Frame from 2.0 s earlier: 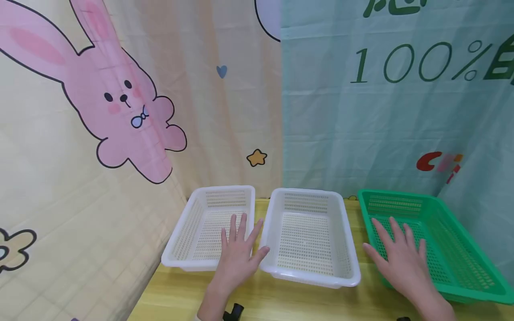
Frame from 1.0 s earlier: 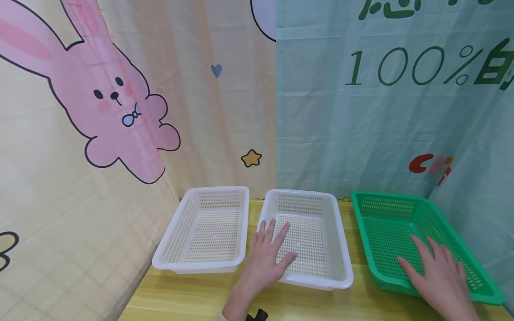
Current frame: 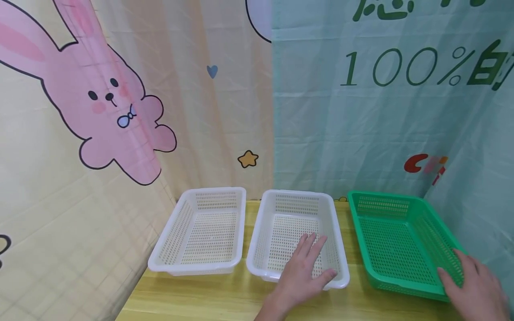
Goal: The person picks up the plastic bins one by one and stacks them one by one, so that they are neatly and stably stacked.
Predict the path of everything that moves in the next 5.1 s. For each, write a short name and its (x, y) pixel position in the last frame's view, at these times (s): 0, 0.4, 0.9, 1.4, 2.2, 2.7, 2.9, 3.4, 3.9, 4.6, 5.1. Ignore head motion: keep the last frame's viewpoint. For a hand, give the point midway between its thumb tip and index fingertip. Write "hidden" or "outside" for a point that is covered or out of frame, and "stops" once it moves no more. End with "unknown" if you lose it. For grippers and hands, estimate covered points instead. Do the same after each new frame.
green plastic basket: (410, 245) (410, 245) (410, 245) (410, 245) (410, 245) (416, 244) (419, 238) (419, 234) (415, 230) (405, 224) (396, 220)
left hand: (330, 254) (345, 255) (374, 257) (385, 259) (382, 264) (381, 263) (376, 259) (368, 251) (363, 249) (351, 244) (344, 243)
right hand: (450, 261) (456, 262) (468, 267) (471, 270) (474, 270) (485, 273) (487, 271) (497, 266) (493, 259) (479, 251) (463, 249)

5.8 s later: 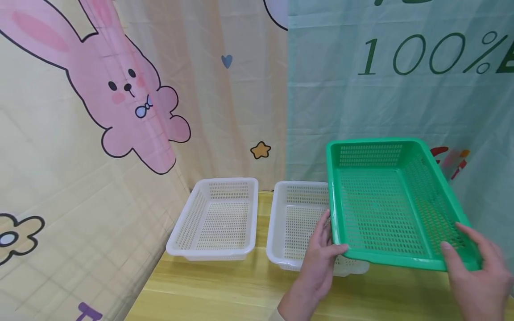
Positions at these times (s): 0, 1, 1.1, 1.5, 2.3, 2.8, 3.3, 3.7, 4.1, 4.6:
green plastic basket: (394, 205) (359, 201) (356, 201) (342, 201) (325, 206) (319, 212) (315, 217) (314, 220) stops
left hand: (338, 228) (309, 224) (306, 225) (296, 225) (280, 226) (276, 228) (274, 230) stops
right hand: (456, 236) (411, 225) (407, 224) (391, 223) (369, 226) (362, 230) (356, 233) (354, 235) (353, 237) (350, 239)

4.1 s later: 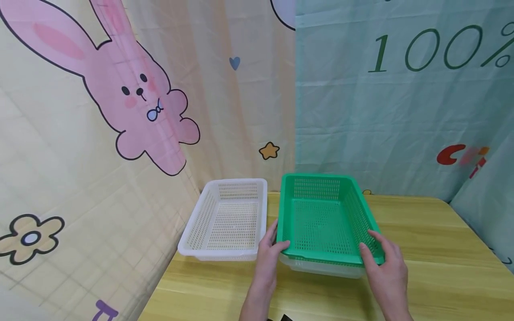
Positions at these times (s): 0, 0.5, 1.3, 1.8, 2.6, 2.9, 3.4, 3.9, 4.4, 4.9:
left hand: (283, 230) (282, 232) (279, 234) (279, 235) (275, 233) (265, 230) (246, 228) (230, 231) (210, 230) (193, 230)
right hand: (365, 238) (362, 240) (361, 243) (363, 243) (360, 241) (352, 236) (328, 231) (306, 232) (282, 234) (258, 238)

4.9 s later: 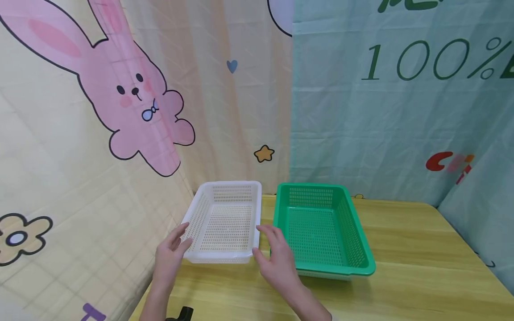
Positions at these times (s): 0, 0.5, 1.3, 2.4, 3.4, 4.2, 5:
white plastic basket: (220, 221) (220, 221) (220, 220) (216, 223) (213, 220) (216, 215) (225, 209)
left hand: (187, 232) (178, 233) (174, 239) (170, 244) (163, 244) (163, 241) (170, 235)
right hand: (252, 240) (237, 246) (243, 241) (245, 240) (243, 239) (248, 236) (258, 231)

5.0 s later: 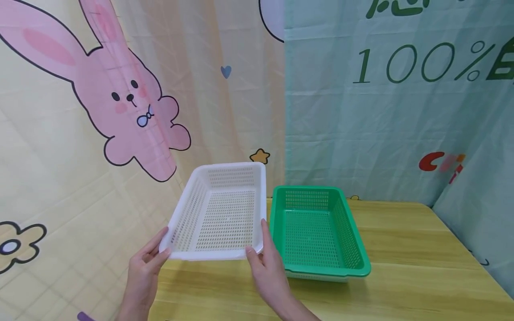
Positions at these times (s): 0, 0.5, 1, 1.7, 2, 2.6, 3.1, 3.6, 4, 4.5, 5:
white plastic basket: (220, 212) (231, 210) (240, 208) (253, 204) (262, 205) (279, 206) (293, 208) (305, 211) (309, 216) stops
left hand: (165, 240) (177, 237) (185, 232) (201, 229) (211, 229) (231, 227) (246, 228) (261, 232) (267, 233) stops
right hand: (253, 233) (265, 233) (276, 232) (292, 228) (303, 227) (325, 227) (341, 227) (358, 229) (362, 233) (359, 237) (356, 238)

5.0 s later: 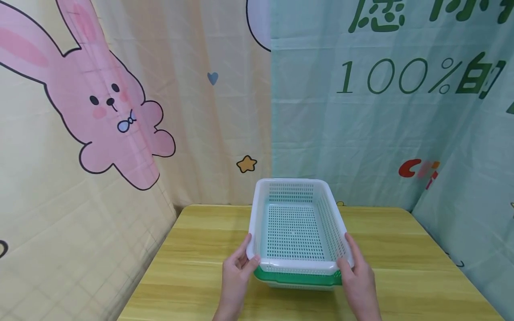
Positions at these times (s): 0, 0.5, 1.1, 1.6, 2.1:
right hand: (342, 244) (339, 244) (336, 247) (331, 248) (328, 246)

